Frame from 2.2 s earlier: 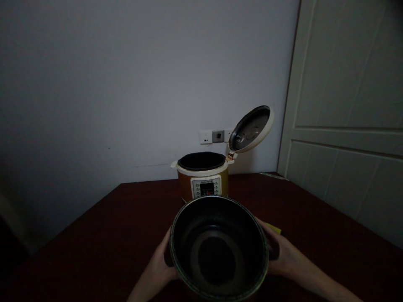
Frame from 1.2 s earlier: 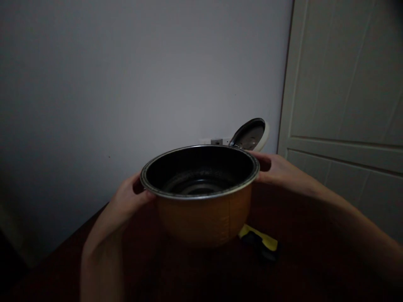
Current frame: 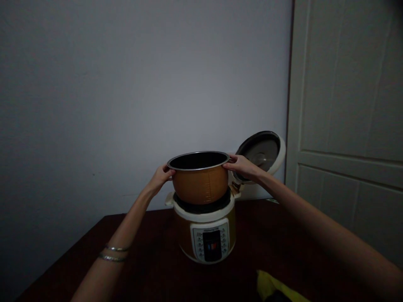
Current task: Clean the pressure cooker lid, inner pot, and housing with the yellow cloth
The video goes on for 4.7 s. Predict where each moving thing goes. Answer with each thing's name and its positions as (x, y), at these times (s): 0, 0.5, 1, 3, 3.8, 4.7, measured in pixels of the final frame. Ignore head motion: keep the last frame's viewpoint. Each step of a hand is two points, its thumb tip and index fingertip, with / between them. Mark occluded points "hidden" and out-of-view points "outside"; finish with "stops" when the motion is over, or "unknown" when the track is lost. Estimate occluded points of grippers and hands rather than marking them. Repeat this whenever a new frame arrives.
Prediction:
orange inner pot with black lining: (200, 178) (201, 182) (201, 184) (202, 194) stops
left hand: (176, 171)/(178, 166) (179, 176)/(181, 170) (180, 178)/(181, 173) (181, 193)/(177, 196) (171, 188)/(171, 193) (153, 221)/(158, 220)
right hand: (222, 166)/(216, 159) (222, 172)/(217, 165) (222, 175)/(217, 168) (227, 189)/(226, 186) (239, 170)/(237, 165) (266, 161)/(260, 163)

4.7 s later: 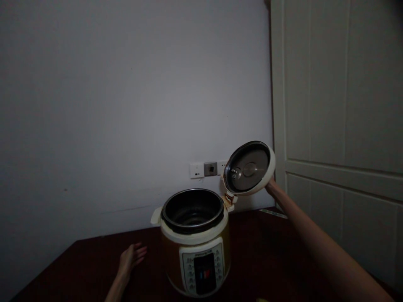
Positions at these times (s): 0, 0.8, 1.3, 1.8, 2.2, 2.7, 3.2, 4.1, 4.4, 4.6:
white and brown pressure cooker lid: (249, 168) (245, 165) (232, 173) (217, 181) (201, 190) (197, 200) (196, 205) (195, 206) (194, 209) (195, 210)
left hand: (136, 244)/(142, 242) (140, 245)/(142, 245) (139, 247)/(140, 245) (137, 247)/(139, 245) (137, 247)/(139, 246) (137, 248)/(140, 246) (137, 248)/(140, 246) (137, 248)/(140, 245) (129, 217)/(132, 213) (166, 184)/(170, 177)
right hand: (257, 171)/(252, 173) (251, 161)/(246, 161) unknown

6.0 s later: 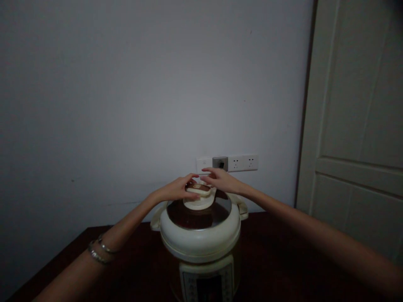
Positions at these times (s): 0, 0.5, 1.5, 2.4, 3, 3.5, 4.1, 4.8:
left hand: (199, 197)/(202, 180) (207, 192)/(204, 190) (214, 192)/(207, 190) (213, 190)/(207, 189) (214, 189)/(207, 187) (214, 188)/(205, 186) stops
right hand: (201, 178)/(200, 172) (265, 185)/(260, 185) (275, 249)/(268, 245) (276, 252)/(269, 245) stops

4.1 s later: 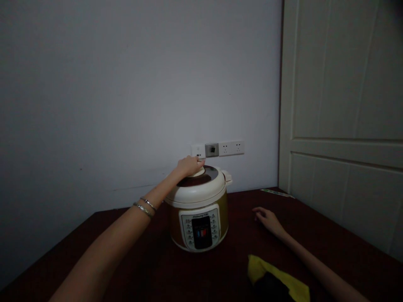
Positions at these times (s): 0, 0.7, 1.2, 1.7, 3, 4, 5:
right hand: (258, 214)/(252, 212) (258, 214)/(252, 212) (257, 214)/(252, 212) (256, 214)/(252, 213) (221, 164)/(221, 172) (214, 171)/(220, 178) (216, 171)/(221, 180)

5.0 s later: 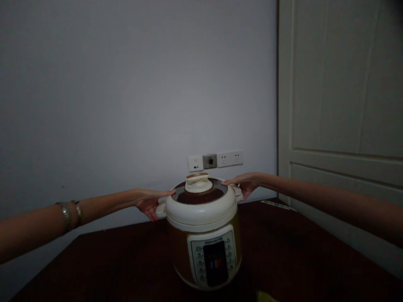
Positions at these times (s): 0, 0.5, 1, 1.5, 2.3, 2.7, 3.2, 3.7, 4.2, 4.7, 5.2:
white and brown pressure cooker lid: (201, 200) (217, 197) (225, 201) stops
orange and white pressure cooker housing: (205, 251) (215, 243) (219, 246) (222, 248) (220, 244) stops
left hand: (173, 189)/(168, 211) (192, 186)/(186, 202) (203, 187)/(197, 202) (204, 188)/(198, 204) (180, 187)/(180, 187) (160, 204)/(158, 201) (155, 222)/(151, 217) (155, 223)/(152, 220) stops
right hand: (223, 183)/(228, 192) (242, 183)/(248, 193) (253, 183)/(259, 190) (260, 190)/(263, 201) (223, 150)/(232, 147) (170, 232)/(173, 226) (184, 239)/(192, 230) (184, 239)/(192, 230) unknown

